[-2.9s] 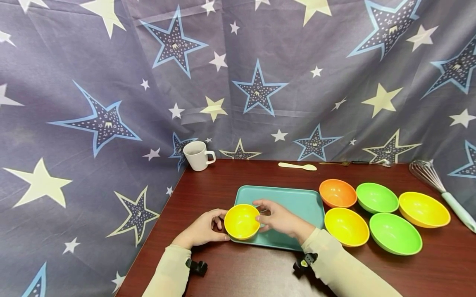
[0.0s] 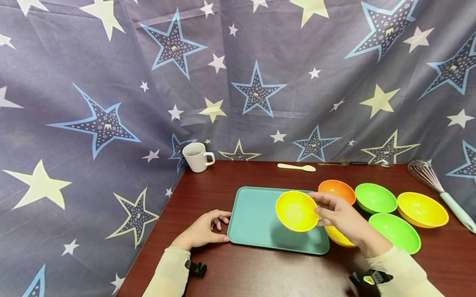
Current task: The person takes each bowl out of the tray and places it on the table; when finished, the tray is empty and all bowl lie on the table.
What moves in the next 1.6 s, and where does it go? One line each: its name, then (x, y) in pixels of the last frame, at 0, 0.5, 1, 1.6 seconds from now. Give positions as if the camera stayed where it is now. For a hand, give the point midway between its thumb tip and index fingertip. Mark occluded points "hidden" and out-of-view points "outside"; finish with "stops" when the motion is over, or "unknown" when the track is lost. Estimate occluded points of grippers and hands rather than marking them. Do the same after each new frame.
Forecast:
small yellow bowl: (297, 211) (325, 208) (349, 208) hidden
right hand: (304, 202) (332, 200) (358, 203) unknown

